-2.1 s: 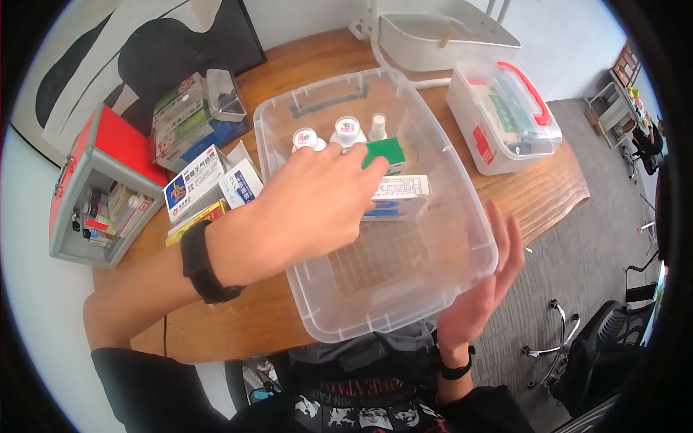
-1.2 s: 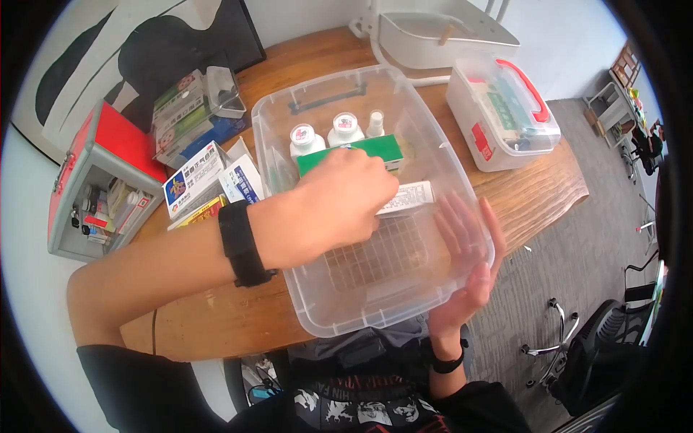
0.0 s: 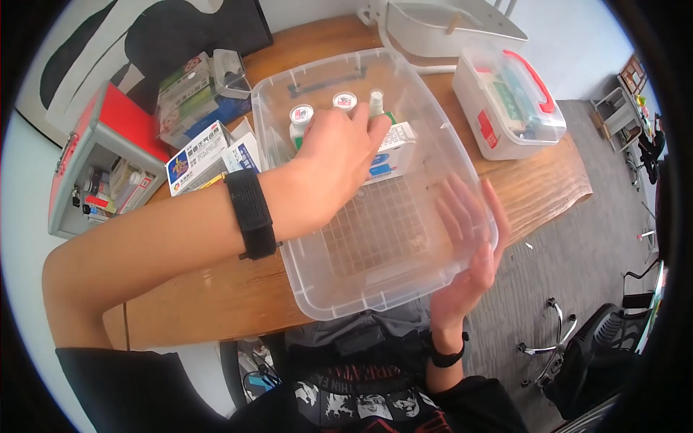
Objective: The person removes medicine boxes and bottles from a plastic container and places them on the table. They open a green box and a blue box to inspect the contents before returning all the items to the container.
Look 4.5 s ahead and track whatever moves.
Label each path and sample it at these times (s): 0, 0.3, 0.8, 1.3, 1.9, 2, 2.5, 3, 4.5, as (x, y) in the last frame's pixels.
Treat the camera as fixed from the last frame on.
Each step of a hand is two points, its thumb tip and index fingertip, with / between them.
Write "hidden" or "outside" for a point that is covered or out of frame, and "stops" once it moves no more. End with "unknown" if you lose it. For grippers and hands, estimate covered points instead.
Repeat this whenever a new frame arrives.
large clear plastic bin: (372, 186) (372, 186) (362, 182) (373, 170) (363, 163) (354, 174) (386, 175) (375, 179) (376, 140)
long white medicine box with blue oval: (368, 155) (366, 158) (368, 124) stops
white medicine box with blue stripe: (243, 157) (243, 157) (243, 157) (243, 157) (243, 157) (243, 157) (243, 157) (243, 157) (230, 251)
left hand: (348, 174)/(355, 127) (337, 178)/(358, 125) (340, 161)/(365, 124) (369, 237)/(381, 217) (258, 227)/(303, 176) (127, 256)/(158, 199) (175, 257)/(170, 240) (191, 234)/(192, 224) (282, 281)/(180, 257)
right hand: (489, 239)/(481, 182) (486, 246)/(479, 187) (486, 252)/(482, 189) (482, 258)/(484, 194) (488, 269)/(486, 198) (487, 276)/(483, 201) (449, 263)/(461, 210) (464, 270)/(455, 217) (294, 307)/(287, 267)

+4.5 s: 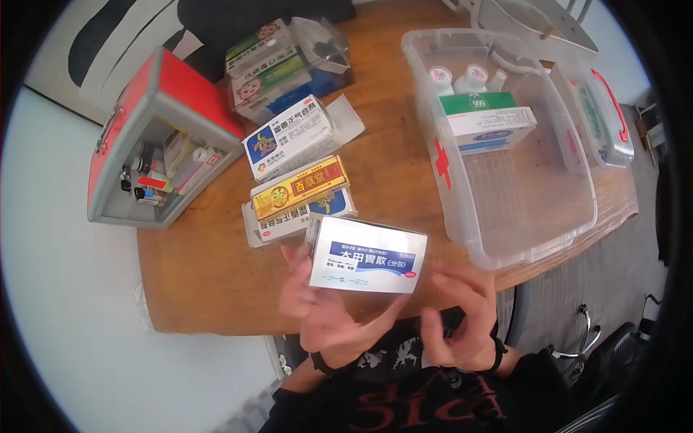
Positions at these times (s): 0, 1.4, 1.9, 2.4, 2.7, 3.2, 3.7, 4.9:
white medicine box with blue stripe: (367, 257) (370, 267) (361, 255) (460, 166) (543, 174) (505, 186) (481, 172) (467, 184)
small yellow ointment box: (299, 187) (299, 187) (299, 187) (299, 187) (299, 187) (299, 187) (299, 187) (380, 279)
white vial carton with blue flower picture: (303, 214) (303, 214) (303, 214) (303, 214) (303, 214) (303, 214) (303, 214) (367, 251)
left hand: (407, 283)/(314, 269) (403, 298)/(319, 284) (390, 280)/(350, 236) (458, 337)/(509, 36) (533, 250)/(554, 131) (504, 260)/(524, 160) (508, 242)/(486, 208) (363, 293)/(368, 256)
right hand: (423, 311)/(434, 276) (396, 291)/(398, 270) (374, 285)/(382, 237) (456, 330)/(456, 331) (501, 273)/(510, 266) (494, 267)/(491, 258) (478, 282)/(475, 267) (413, 316)/(432, 253)

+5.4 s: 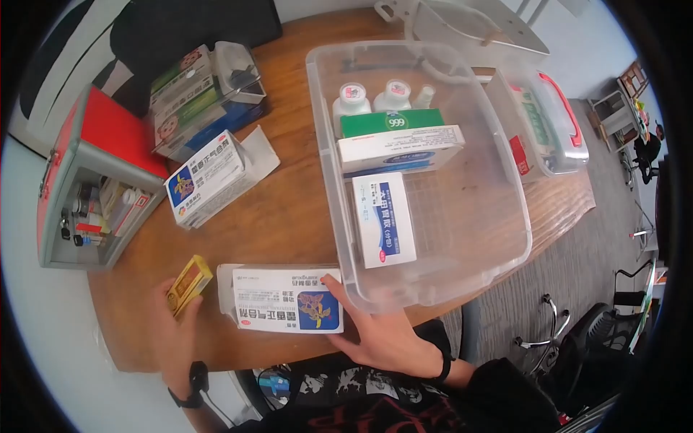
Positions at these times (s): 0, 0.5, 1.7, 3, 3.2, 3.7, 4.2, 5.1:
white vial carton with blue flower picture: (287, 300) (302, 316) (291, 320) (262, 316) (271, 319) (309, 343) (304, 338) (266, 330)
left hand: (195, 301)/(175, 281) (241, 325)/(234, 298) (261, 339)/(230, 307) (293, 343)/(215, 288) (295, 348)/(227, 293) (311, 363)/(300, 313) (306, 359)/(312, 307) (270, 349)/(274, 292)
right hand: (333, 335)/(328, 278) (354, 350)/(355, 301) (336, 351)/(341, 336) (309, 358)/(307, 334) (339, 345)/(338, 316) (338, 362)/(351, 307) (339, 347)/(351, 331) (347, 329)/(355, 318)

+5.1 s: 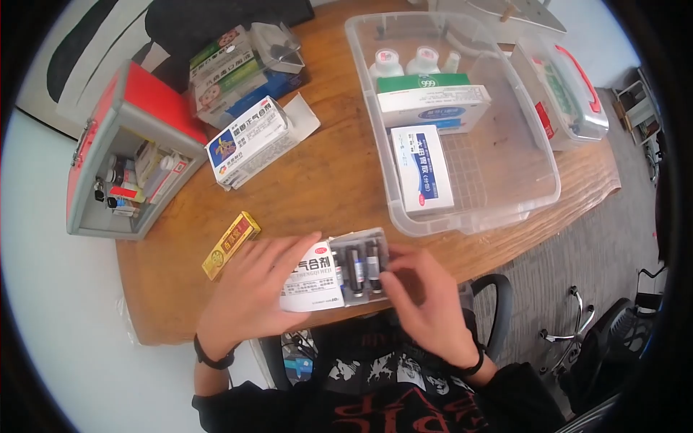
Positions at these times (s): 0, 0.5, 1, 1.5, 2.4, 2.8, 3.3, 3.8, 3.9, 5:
white vial carton with blue flower picture: (303, 277) (330, 279) (326, 289) (311, 292) (369, 301) (588, 209) (495, 121) (483, 145) (483, 141) (498, 120)
left hand: (304, 304)/(314, 237) (344, 307)/(304, 236) (369, 309)/(294, 285) (358, 307)/(269, 293) (279, 336)/(252, 299) (330, 315)/(320, 285) (349, 300)/(340, 277) (351, 301)/(345, 283) (353, 300)/(347, 283) (298, 292)/(291, 280)
right hand: (386, 278)/(394, 267) (384, 307)/(403, 253) (347, 337)/(361, 305) (319, 329)/(305, 314) (408, 311)/(429, 281) (642, 238)/(648, 207) (510, 102)/(520, 81) (500, 139)/(523, 129) (501, 141)/(526, 133) (534, 186)/(534, 171)

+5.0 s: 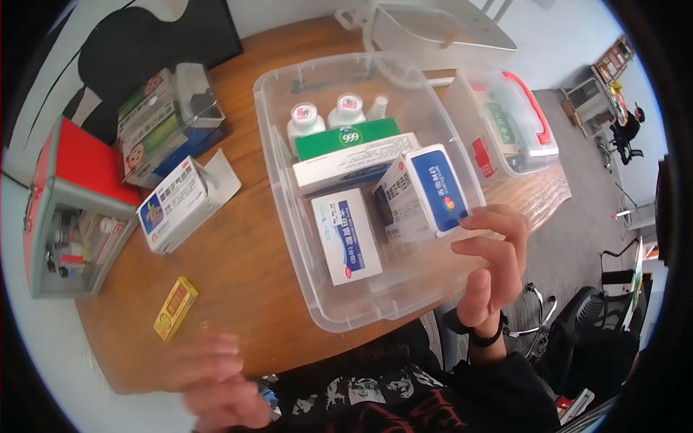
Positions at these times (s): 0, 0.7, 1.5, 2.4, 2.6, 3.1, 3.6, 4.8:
white medicine box with blue stripe: (346, 236) (352, 229) (333, 241) (326, 245) stops
white vial carton with blue flower picture: (422, 195) (415, 203) (399, 234) (384, 178) stops
white vial carton with blue flower picture: (177, 205) (177, 205) (177, 205) (177, 205) (177, 205) (175, 204) (190, 270) (237, 352)
left hand: (234, 376)/(225, 372) (342, 267)/(337, 234) (305, 293)/(312, 256) (137, 271)/(141, 240) (173, 254)/(150, 216) (190, 234)/(154, 176) (198, 306)/(156, 229) (222, 382)/(237, 342)
right hand: (457, 271)/(462, 245) (442, 238)/(423, 189) (439, 249)/(377, 229) (504, 252)/(526, 230) (451, 397)/(456, 369) (380, 400)/(386, 400) (306, 366)/(279, 331) (282, 369)/(280, 343)

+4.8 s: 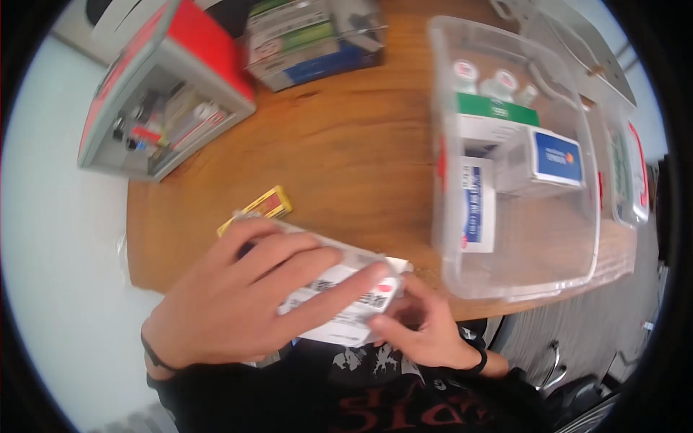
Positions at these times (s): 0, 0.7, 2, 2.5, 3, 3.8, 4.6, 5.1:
white vial carton with blue flower picture: (319, 287) (281, 262) (315, 275) (341, 275) (341, 271) (342, 267) (344, 270) (349, 267)
left hand: (301, 317)/(353, 275) (256, 285)/(295, 220) (311, 305)/(331, 247) (334, 311)/(333, 251) (287, 280)/(260, 223) (297, 285)/(273, 250) (291, 285)/(277, 254) (299, 283)/(290, 253)
right hand: (366, 321)/(373, 292) (398, 303)/(407, 300) (438, 300)/(440, 278) (410, 310)/(424, 270) (421, 300)/(428, 258) (412, 295)/(429, 275) (407, 295)/(412, 280) (410, 291)/(414, 277)

